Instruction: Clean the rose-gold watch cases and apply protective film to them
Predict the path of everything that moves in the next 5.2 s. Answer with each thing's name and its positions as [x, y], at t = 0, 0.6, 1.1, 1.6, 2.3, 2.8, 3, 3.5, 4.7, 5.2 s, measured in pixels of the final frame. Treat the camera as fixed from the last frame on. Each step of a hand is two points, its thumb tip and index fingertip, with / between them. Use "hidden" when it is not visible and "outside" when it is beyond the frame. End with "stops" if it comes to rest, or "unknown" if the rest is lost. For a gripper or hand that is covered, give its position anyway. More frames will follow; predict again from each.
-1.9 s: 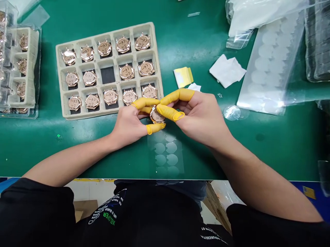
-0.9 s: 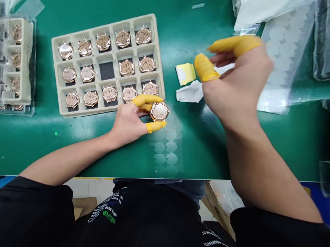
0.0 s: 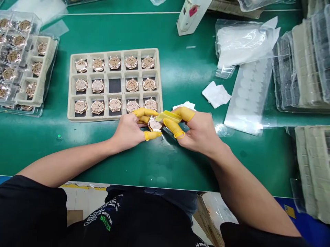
rose-gold watch case: [155, 123] [156, 123] [155, 122] [164, 116] [114, 85] stops
rose-gold watch case: [132, 85] [132, 85] [132, 85] [132, 85] [132, 87] [134, 76] [153, 117] [157, 123] stops
yellow and white scraper card: [168, 117] [166, 126] [182, 103] [177, 71] stops
small white cleaning cloth: [186, 106] [186, 106] [186, 106] [186, 106] [186, 106] [186, 106] [186, 106] [186, 106] [164, 119] [162, 121]
left hand: [160, 137]/[158, 116] [162, 138]/[159, 116] [161, 136]/[159, 116] [161, 134]/[162, 112] [158, 135]/[163, 124] [160, 133]/[162, 122] [163, 137]/[161, 113] [161, 136]/[159, 117] stops
right hand: [167, 123]/[169, 124] [172, 121]/[164, 126] [176, 111]/[177, 105] [160, 120]/[162, 105] [133, 86]/[136, 85] [135, 84]/[138, 72] [144, 117]/[153, 98] [176, 110]/[179, 99] [164, 120]/[163, 121] [164, 120]/[161, 122]

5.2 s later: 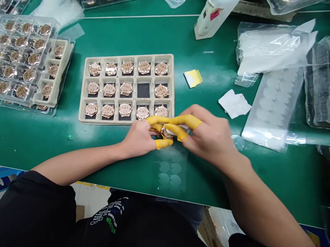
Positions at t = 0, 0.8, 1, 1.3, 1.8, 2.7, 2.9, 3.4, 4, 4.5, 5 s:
rose-gold watch case: [167, 131] [168, 132] [167, 132] [171, 139] [173, 143] [177, 153] [176, 153] [177, 153] [176, 149] [177, 154] [173, 142]
small white cleaning cloth: [175, 130] [192, 110] stops
small clear sheet of round protective films: [170, 172] [174, 172] [174, 169] [168, 168] [164, 166] [179, 154] [180, 155] [181, 154] [180, 150] [180, 152] [175, 152]
left hand: [172, 145]/[173, 125] [171, 145]/[173, 125] [171, 144]/[172, 125] [171, 147]/[176, 133] [172, 152]/[178, 136] [179, 162]/[186, 150] [179, 163]/[191, 150] [178, 162]/[191, 148] [178, 159]/[186, 145] [178, 162]/[188, 154] [174, 152]/[179, 135]
right hand: [176, 129]/[173, 131] [182, 132]/[175, 127] [182, 129]/[180, 119] [186, 128]/[181, 116] [183, 135]/[174, 125] [196, 118]/[185, 118] [196, 120]/[188, 125] [244, 155]/[207, 116] [227, 155]/[205, 116] [184, 130]/[180, 132] [202, 124]/[204, 127]

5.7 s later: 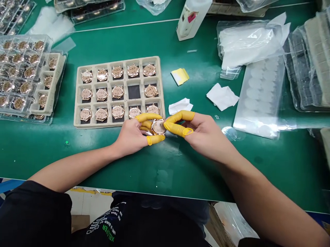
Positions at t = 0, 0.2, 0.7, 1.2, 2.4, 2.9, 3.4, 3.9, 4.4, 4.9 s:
yellow and white scraper card: [180, 76] [180, 76] [180, 76] [180, 76] [178, 76] [179, 120] [164, 126] [166, 119] [163, 129] [170, 127]
small clear sheet of round protective films: [164, 167] [164, 166] [163, 167] [163, 168] [157, 166] [157, 166] [158, 166] [157, 164] [156, 164] [158, 160]
right hand: [161, 128]/[165, 128] [161, 127]/[163, 128] [163, 129]/[164, 128] [164, 129]/[162, 127] [189, 82]/[194, 74] [179, 118]/[180, 119] [182, 123]/[167, 127] [181, 118]/[168, 120] [176, 127]/[163, 133] [182, 126]/[169, 127]

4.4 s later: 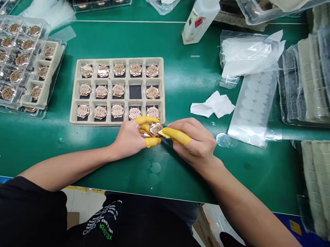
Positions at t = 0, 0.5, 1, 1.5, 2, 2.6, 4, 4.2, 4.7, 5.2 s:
yellow and white scraper card: [166, 133] [172, 131] [175, 130] [172, 131] [170, 133] [171, 130] [172, 134] [168, 129] [171, 135] [166, 131]
right hand: [176, 131]/[164, 136] [182, 129]/[170, 130] [173, 128]/[174, 132] [167, 132]/[167, 132] [168, 132]/[166, 131] [179, 127]/[168, 129] [179, 131]/[168, 132] [176, 129]/[165, 131] [176, 130]/[166, 133] [169, 127]/[162, 135]

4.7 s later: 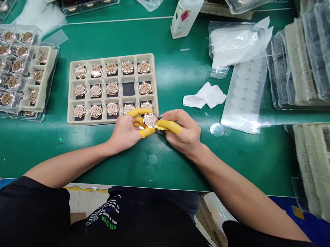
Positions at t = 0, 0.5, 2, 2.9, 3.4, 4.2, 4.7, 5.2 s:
rose-gold watch case: [150, 120] [150, 122] [128, 88] stops
rose-gold watch case: [145, 88] [145, 88] [145, 89] [151, 125] [153, 125] [150, 123] stops
yellow and white scraper card: [162, 127] [158, 124] hidden [183, 102] stops
small white cleaning cloth: [194, 101] [194, 101] [194, 101] [194, 101] [202, 99] [161, 122] [161, 120] [166, 117]
small clear sheet of round protective films: [151, 158] [152, 156] [147, 159] [151, 152] [156, 145] [151, 153] stops
right hand: [169, 123]/[159, 126] [162, 120]/[156, 129] [148, 91]/[148, 86] [145, 127]/[155, 117] [200, 94]/[199, 90] [156, 122]/[153, 122] [155, 121]/[155, 122] [160, 114]/[159, 113]

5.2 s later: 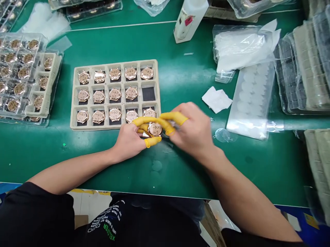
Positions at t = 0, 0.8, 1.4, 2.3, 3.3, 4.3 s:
yellow and white scraper card: [188, 110] [188, 110] [188, 110] [188, 110] [188, 110] [168, 128]
small white cleaning cloth: [170, 124] [188, 104] [188, 104] [188, 104] [223, 79] [208, 86]
small clear sheet of round protective films: [156, 161] [164, 164] [165, 156] [164, 154] [165, 151] [161, 153]
right hand: [164, 121]/[163, 120] [173, 125]/[169, 126] [159, 135]/[162, 132] [155, 134]/[161, 130] [207, 95]/[217, 87] [167, 128]/[165, 132]

